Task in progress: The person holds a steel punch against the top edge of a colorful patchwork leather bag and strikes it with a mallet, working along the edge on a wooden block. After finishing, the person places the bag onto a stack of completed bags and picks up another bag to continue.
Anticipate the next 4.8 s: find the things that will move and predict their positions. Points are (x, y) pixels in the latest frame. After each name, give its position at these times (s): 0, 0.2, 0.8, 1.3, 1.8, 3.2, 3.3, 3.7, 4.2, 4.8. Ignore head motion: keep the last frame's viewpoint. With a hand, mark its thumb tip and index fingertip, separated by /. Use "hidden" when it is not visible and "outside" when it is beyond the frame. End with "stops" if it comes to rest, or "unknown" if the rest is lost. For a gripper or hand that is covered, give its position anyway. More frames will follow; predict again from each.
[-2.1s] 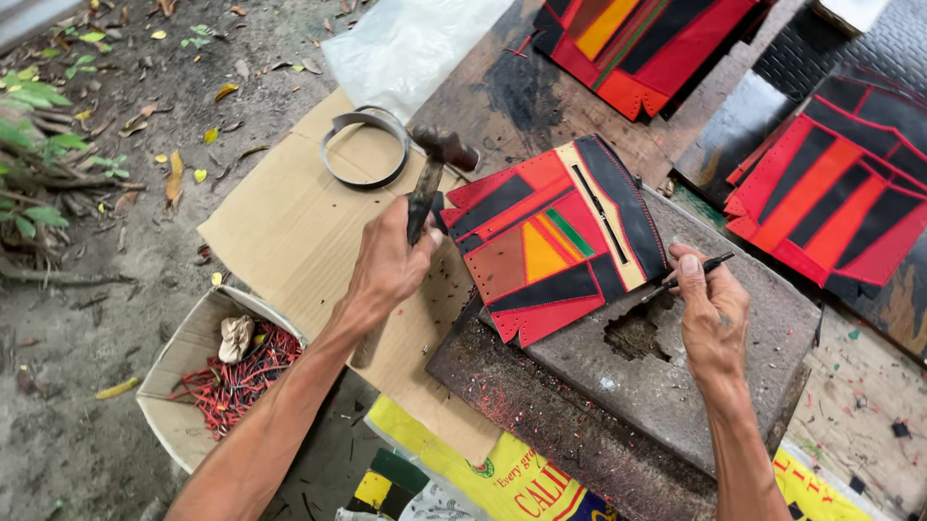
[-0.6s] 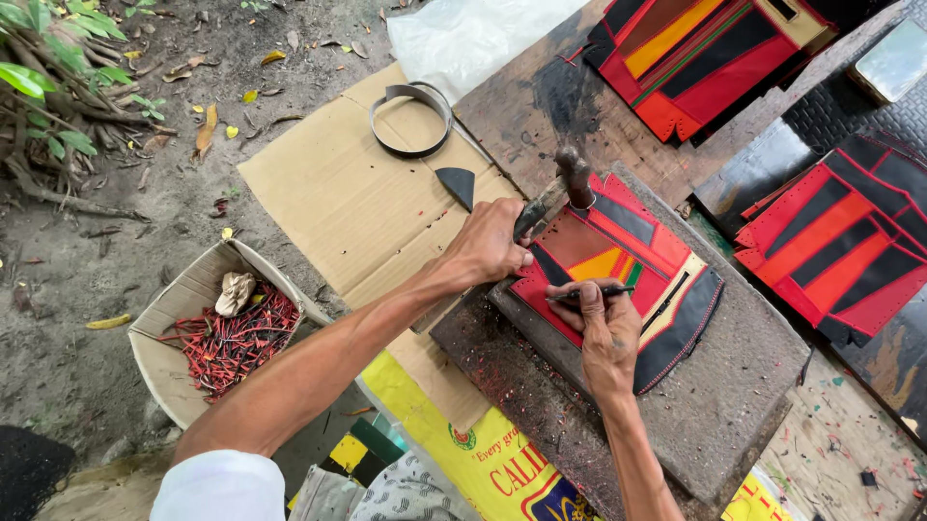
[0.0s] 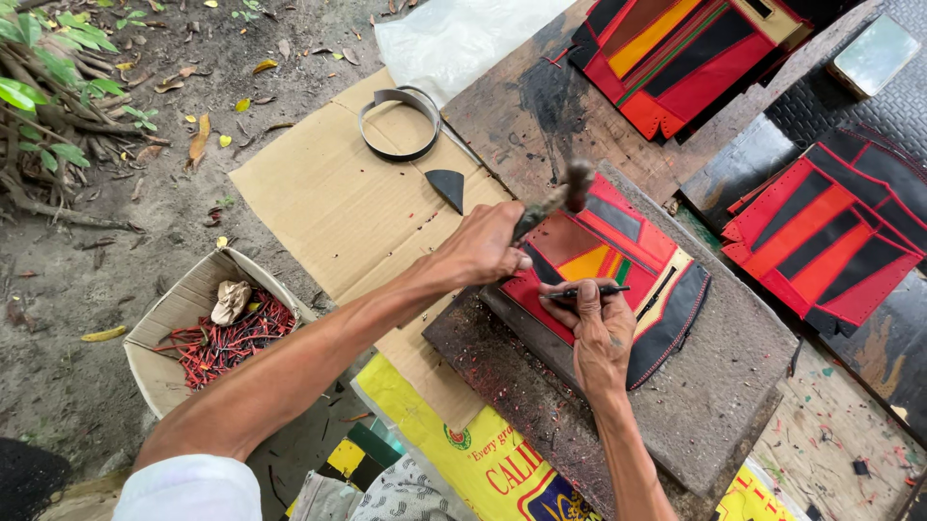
ball-peen hammer with wooden handle: (533, 216) (528, 209) (530, 222) (528, 224) (526, 227) (461, 255) (481, 259) (531, 258) (529, 214) (466, 291)
thin steel punch: (585, 291) (601, 292) (764, 351) (736, 371) (560, 289) (536, 283) stops
patchwork leather bag panel with yellow triangle and cream strip: (608, 275) (607, 266) (604, 284) (600, 292) (598, 283) (598, 292) stops
left hand: (523, 252)/(506, 237) (524, 254)/(508, 237) (519, 258)/(506, 242) (513, 261)/(500, 246) (510, 261)/(499, 250) (469, 286)/(430, 284) (480, 298)/(446, 294) (497, 308)/(468, 286) (502, 303)/(476, 281) (449, 320)/(429, 302)
right hand: (592, 285)/(574, 289) (616, 286)/(595, 292) (762, 328)/(739, 337) (740, 356)/(725, 357) (551, 285)/(548, 284) (521, 281)/(522, 281) (521, 280)/(520, 281) (517, 285)/(515, 280) (510, 285)/(513, 275) (519, 282)/(528, 284)

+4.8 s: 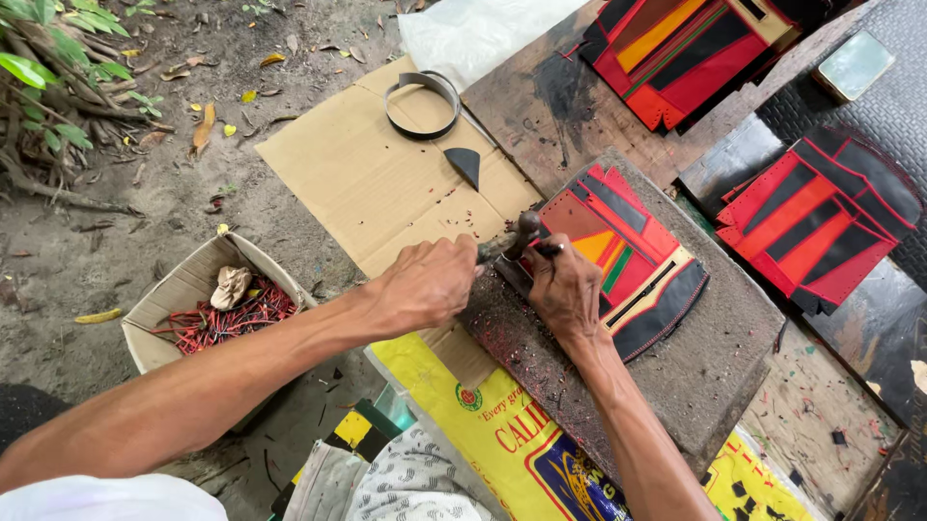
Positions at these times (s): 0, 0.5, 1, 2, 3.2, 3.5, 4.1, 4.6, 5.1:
ball-peen hammer with wooden handle: (490, 250) (489, 246) (490, 244) (575, 193) (493, 247) (491, 248) (544, 240) (513, 239) (502, 251)
thin steel punch: (547, 249) (562, 252) (559, 252) hidden (564, 259) (562, 261) (554, 263) (553, 260) (579, 264)
left hand: (473, 275)/(454, 260) (471, 277)/(462, 258) (472, 273)/(453, 260) (564, 237)/(537, 222) (464, 277)/(451, 260) (463, 275)/(453, 260) (530, 258)/(500, 245) (504, 262)/(468, 255) (470, 286)/(462, 267)
right hand: (536, 247)/(544, 249) (549, 249)/(550, 253) (546, 251)/(548, 253) (536, 255)/(542, 248) (554, 259)/(554, 260) (554, 261)/(551, 262) (543, 267)/(548, 263) (545, 265)/(552, 260) (566, 263)/(564, 267)

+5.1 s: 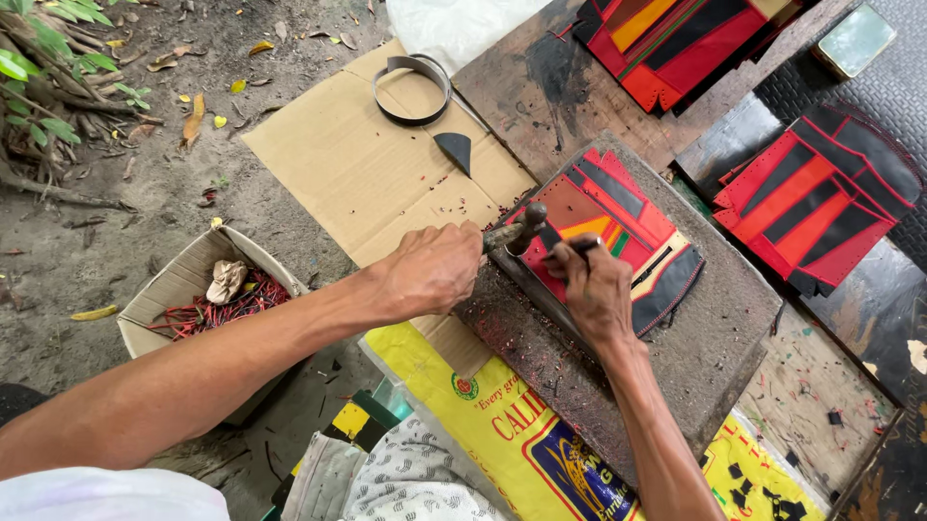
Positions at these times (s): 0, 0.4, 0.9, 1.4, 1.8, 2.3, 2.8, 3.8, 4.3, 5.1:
ball-peen hammer with wooden handle: (495, 237) (495, 238) (556, 198) (610, 198) (643, 146) (499, 243) (501, 243) (556, 246) (587, 222) (492, 177)
thin steel punch: (574, 249) (570, 256) (559, 252) (559, 253) (559, 253) (559, 253) (576, 261) (563, 264) (564, 264) (558, 255)
left hand: (463, 273)/(455, 254) (462, 274)/(454, 253) (539, 224)/(507, 230) (576, 236)/(550, 210) (608, 208)/(576, 199) (490, 268)/(465, 257) (483, 274)/(466, 258) (542, 267)/(514, 249) (559, 255)/(542, 235) (523, 216)/(497, 187)
right hand: (561, 247)/(558, 252) (563, 256)/(561, 256) (548, 256)/(553, 254) (551, 255)/(555, 256) (549, 258)/(551, 254) (549, 256)/(554, 253) (571, 263)/(565, 265) (551, 265)/(556, 260) (552, 267)/(558, 263) (547, 253)/(547, 250)

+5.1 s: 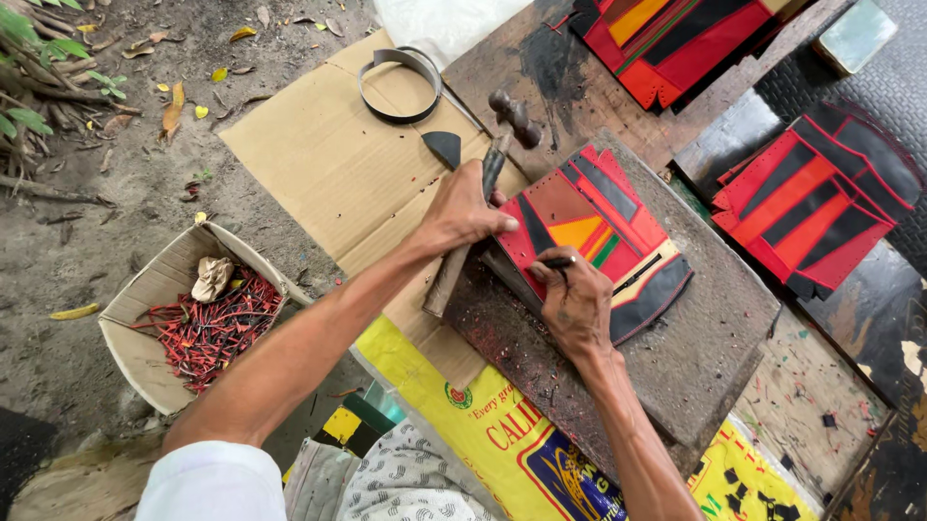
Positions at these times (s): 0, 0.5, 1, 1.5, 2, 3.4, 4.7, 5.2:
ball-peen hammer with wooden handle: (485, 181) (469, 184) (478, 180) (470, 191) (529, 242) (489, 247) (565, 236) (566, 225)
thin steel punch: (553, 263) (540, 242) (556, 247) (552, 248) hidden (564, 258) hidden (547, 259)
patchwork leather bag panel with yellow triangle and cream strip: (591, 243) (573, 222) (573, 220) (581, 231) stops
left hand: (518, 222)/(490, 191) (504, 233)/(475, 199) (500, 223)/(467, 199) (487, 219)/(439, 220) (523, 258)/(489, 244) (464, 283)/(463, 253) (553, 274)/(510, 255) (549, 271)/(512, 257)
right hand: (542, 261)/(542, 258) (525, 235)/(536, 242) (540, 247)/(541, 251) (541, 246)/(541, 249) (531, 251)/(533, 248) (555, 253)/(549, 256) (534, 265)/(540, 257) (531, 265)/(538, 255)

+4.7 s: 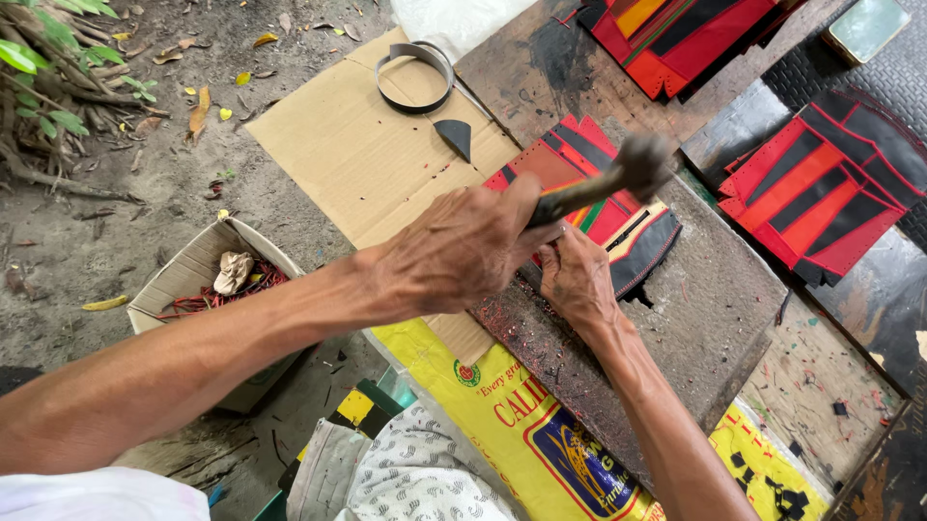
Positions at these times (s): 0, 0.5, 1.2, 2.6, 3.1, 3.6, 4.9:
ball-peen hammer with wooden handle: (565, 200) (566, 187) (499, 230) (556, 216) (578, 174) (464, 168) (467, 177)
thin steel punch: hidden (553, 236) (573, 244) (557, 248) (569, 244) (581, 240) (569, 239)
patchwork leather bag panel with yellow triangle and cream strip: (584, 211) (584, 211) (584, 211) (584, 211) (584, 211) (585, 206) (559, 178)
left hand: (554, 236)/(514, 220) (549, 230)/(516, 220) (475, 264)/(467, 245) (537, 249)/(499, 240) (579, 231)/(545, 215) (505, 197)/(467, 184) (506, 207)/(467, 188)
right hand: (540, 243)/(546, 236) (537, 243)/(544, 233) (564, 239)/(562, 243) (548, 252)/(550, 245) (546, 250)/(555, 243) (558, 235)/(570, 248) (555, 239)/(553, 239)

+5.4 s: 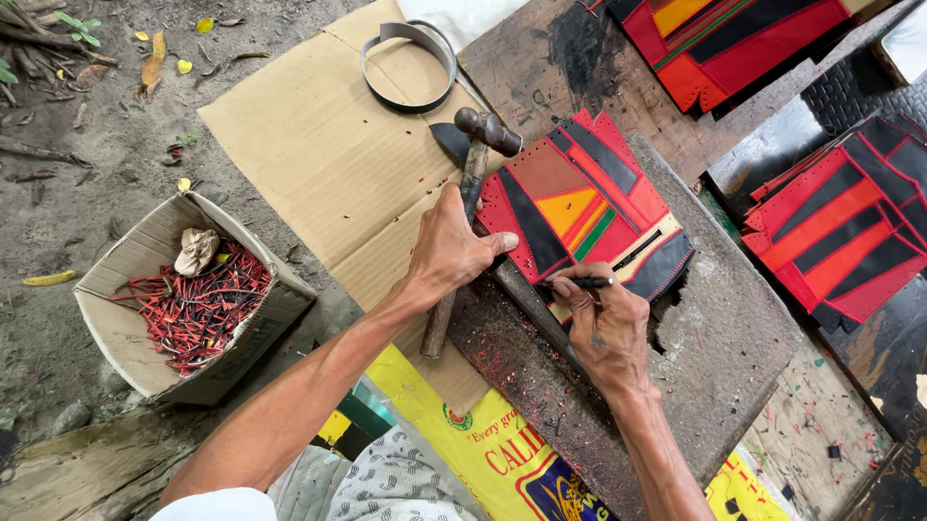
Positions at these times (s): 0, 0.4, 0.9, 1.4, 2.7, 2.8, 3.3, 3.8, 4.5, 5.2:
ball-peen hammer with wooden handle: (468, 195) (466, 190) (561, 284) (549, 296) (531, 273) (540, 279) (589, 291) (505, 269) stops
left hand: (512, 237)/(468, 210) (507, 222)/(460, 204) (549, 328)/(500, 297) (556, 317)/(504, 294) (525, 305)/(481, 287) (534, 311)/(491, 292) (577, 329)/(530, 311) (492, 304)/(451, 299) (491, 301)/(464, 286) (488, 304)/(465, 286)
right hand: (563, 279)/(561, 278) (561, 276)/(555, 278) (553, 274)/(559, 275) (546, 273)/(551, 268) (560, 281)/(564, 281) (556, 284)/(561, 283) (558, 284)/(562, 285) (553, 289)/(559, 284) (579, 290)/(579, 291) (565, 293)/(573, 292)

